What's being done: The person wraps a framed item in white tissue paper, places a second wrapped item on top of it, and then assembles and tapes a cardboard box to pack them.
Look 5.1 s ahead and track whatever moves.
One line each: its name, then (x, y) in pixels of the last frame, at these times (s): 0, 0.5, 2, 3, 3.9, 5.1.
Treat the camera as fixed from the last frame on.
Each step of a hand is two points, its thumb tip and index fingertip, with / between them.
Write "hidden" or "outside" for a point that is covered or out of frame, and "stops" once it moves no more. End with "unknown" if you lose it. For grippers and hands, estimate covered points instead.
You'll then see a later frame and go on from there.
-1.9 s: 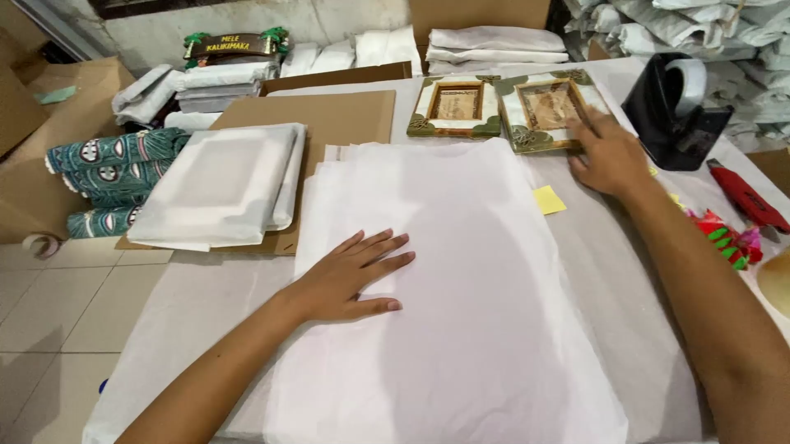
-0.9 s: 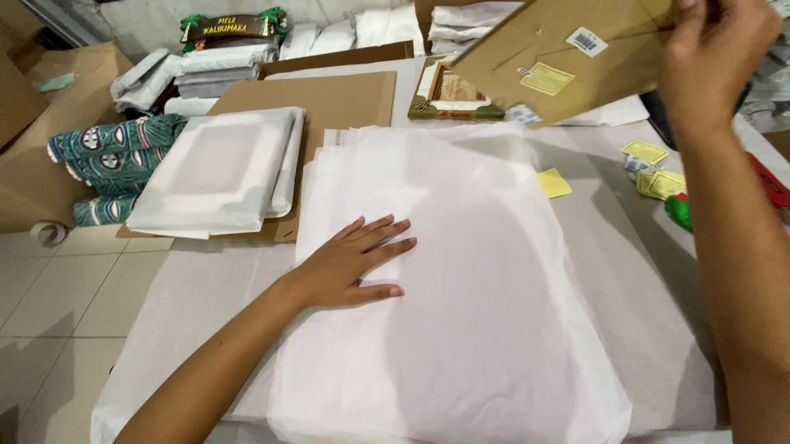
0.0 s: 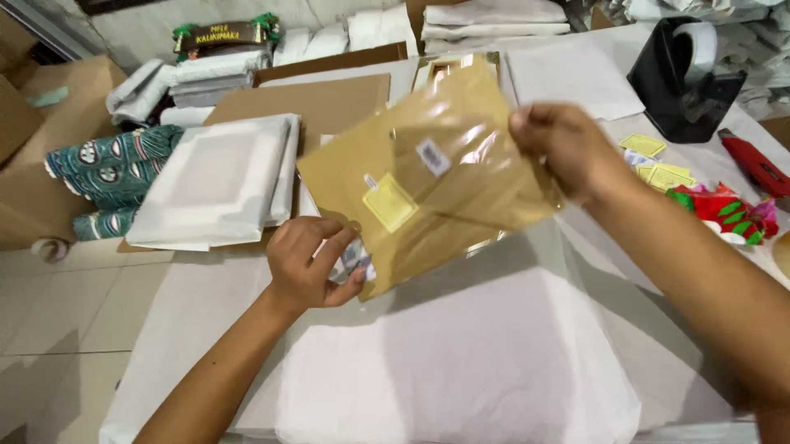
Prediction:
plastic-wrapped picture frame with brown back: (430, 176) (436, 252) (427, 257) (419, 258) (424, 253) (436, 257)
left hand: (364, 270)/(357, 234) (382, 267)/(383, 234) (393, 274)/(404, 244) (391, 272)/(401, 244) (397, 273)/(405, 239) (343, 330)/(350, 206)
right hand: (506, 122)/(501, 131) (501, 218)/(496, 224) (517, 231)/(537, 185) (540, 281)/(542, 274) (555, 287)/(561, 288) (509, 326)/(485, 230)

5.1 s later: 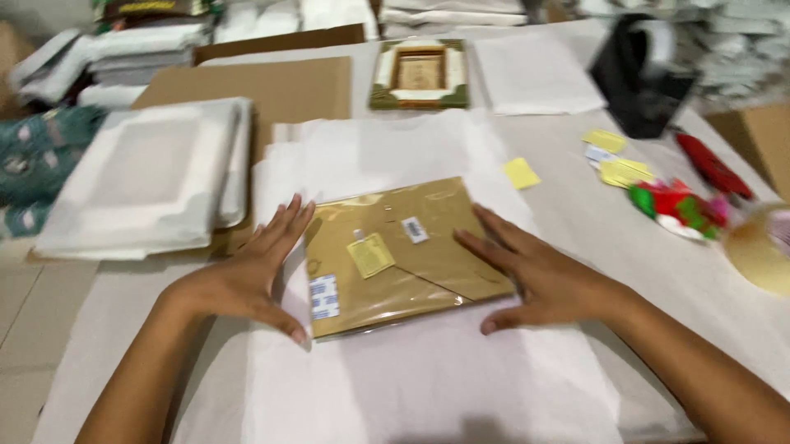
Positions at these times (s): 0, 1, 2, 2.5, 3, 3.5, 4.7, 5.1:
plastic-wrapped picture frame with brown back: (405, 257) (436, 254) (433, 258) (433, 257) (421, 252) (416, 259) stops
left hand: (307, 345)/(311, 204) (316, 304)/(306, 213) (314, 240)/(305, 226) (327, 256)/(307, 256) (314, 258)/(298, 278) (309, 248)/(281, 279) (309, 254)/(287, 259) (347, 257)/(362, 234)
right hand: (484, 329)/(458, 230) (513, 320)/(478, 247) (525, 217)/(530, 213) (515, 220)/(519, 210) (512, 218)/(520, 218) (505, 233)/(510, 214) (483, 261)/(492, 203) (485, 264)/(493, 198)

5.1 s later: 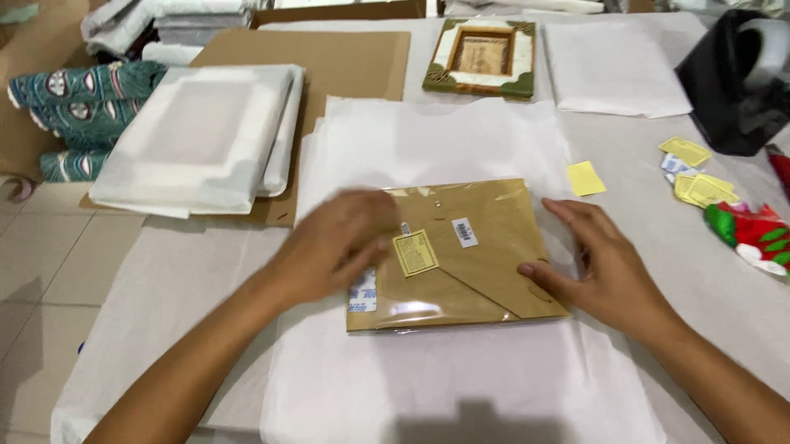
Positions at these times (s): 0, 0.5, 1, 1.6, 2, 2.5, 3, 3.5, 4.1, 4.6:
left hand: (382, 244)/(400, 221) (501, 220)/(489, 211) (531, 172)/(518, 165) (515, 133)/(510, 132) (516, 133)/(514, 131) (508, 148)/(501, 126) (505, 138)/(504, 132) (494, 130)/(489, 132) (502, 126)/(485, 110) (483, 111)/(488, 98)
right hand: (526, 271)/(544, 200) (526, 275)/(534, 207) (540, 258)/(552, 224) (543, 261)/(548, 222) (547, 259)/(543, 213) (534, 282)/(537, 225) (533, 283)/(530, 231) (528, 284)/(527, 235) stops

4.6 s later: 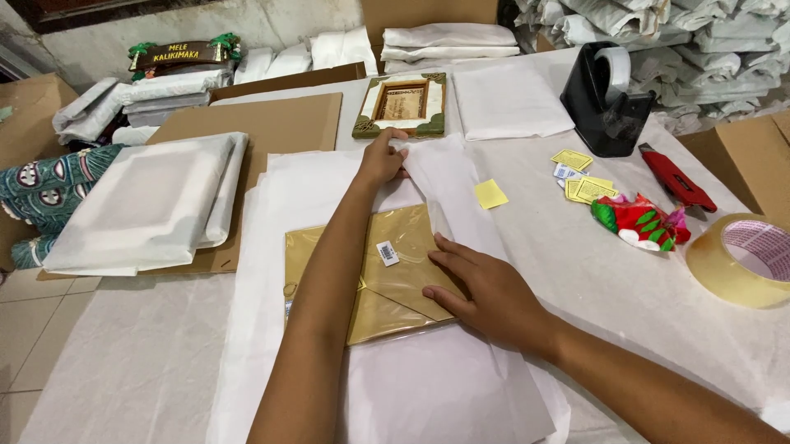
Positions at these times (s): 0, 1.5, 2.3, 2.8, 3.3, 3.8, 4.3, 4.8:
left hand: (405, 150)/(408, 139) (407, 153)/(400, 148) (388, 160)/(384, 136) (399, 146)/(407, 144) (398, 157)/(400, 144) (407, 159)/(408, 142) (414, 156)/(399, 129) (419, 157)/(409, 135)
right hand: (428, 290)/(429, 253) (430, 290)/(429, 252) (428, 289)/(429, 253) (428, 291)/(428, 252) (428, 290)/(428, 255) (428, 291)/(429, 260) (434, 290)/(430, 271) (434, 298)/(422, 284)

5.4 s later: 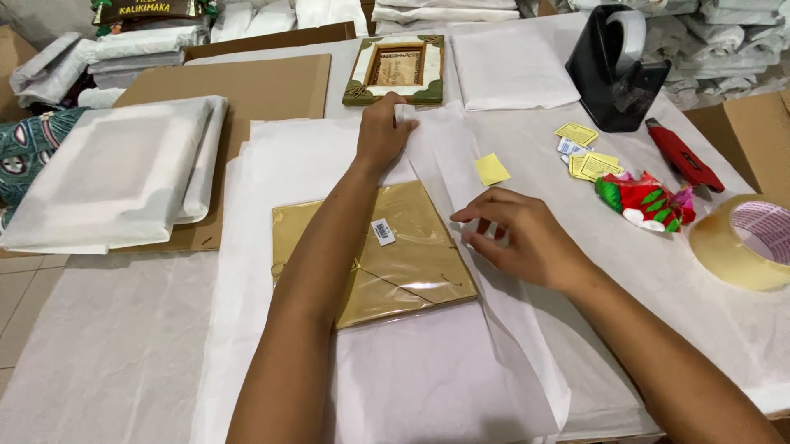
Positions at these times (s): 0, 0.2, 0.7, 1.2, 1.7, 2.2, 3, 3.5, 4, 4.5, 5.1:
left hand: (416, 124)/(404, 106) (415, 121)/(402, 104) (442, 140)/(433, 151) (441, 322)/(450, 252) (439, 320)/(449, 255) (433, 324)/(448, 259) (440, 290)/(450, 257) (460, 216)/(444, 214) (435, 162)/(434, 154) (433, 142)/(433, 140) (469, 130)/(443, 133)
right hand: (470, 236)/(458, 221) (455, 255)/(442, 236) (461, 225)/(475, 228) (472, 257)/(492, 270) (470, 260)/(496, 270) (470, 257)/(495, 269) (454, 293)/(456, 287) (456, 312)/(474, 293) (457, 311)/(474, 293) (455, 307)/(471, 289) (452, 307)/(469, 290)

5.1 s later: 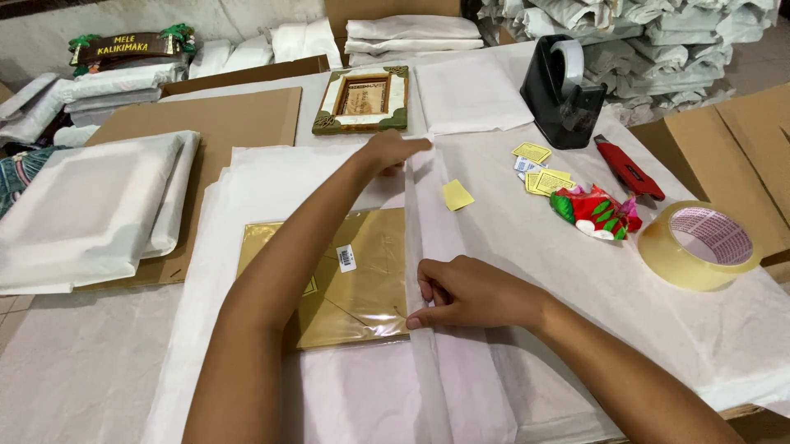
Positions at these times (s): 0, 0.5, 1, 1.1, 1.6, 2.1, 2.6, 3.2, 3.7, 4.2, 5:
left hand: (430, 151)/(408, 155) (407, 150)/(393, 142) (412, 145)/(395, 134) (412, 146)/(395, 135) (399, 131)/(399, 112) (396, 300)/(422, 272) (395, 298)/(421, 269) (394, 300)/(421, 270) (393, 302)/(420, 269) (395, 306)/(419, 276) (395, 305)/(418, 276)
right hand: (413, 321)/(430, 304) (413, 322)/(430, 303) (412, 321)/(429, 303) (412, 323)/(430, 303) (409, 322)/(435, 300) (414, 325)/(438, 319) (409, 438)/(440, 410) (420, 370)/(437, 363) outside (403, 211)/(393, 197) (383, 199)/(371, 195)

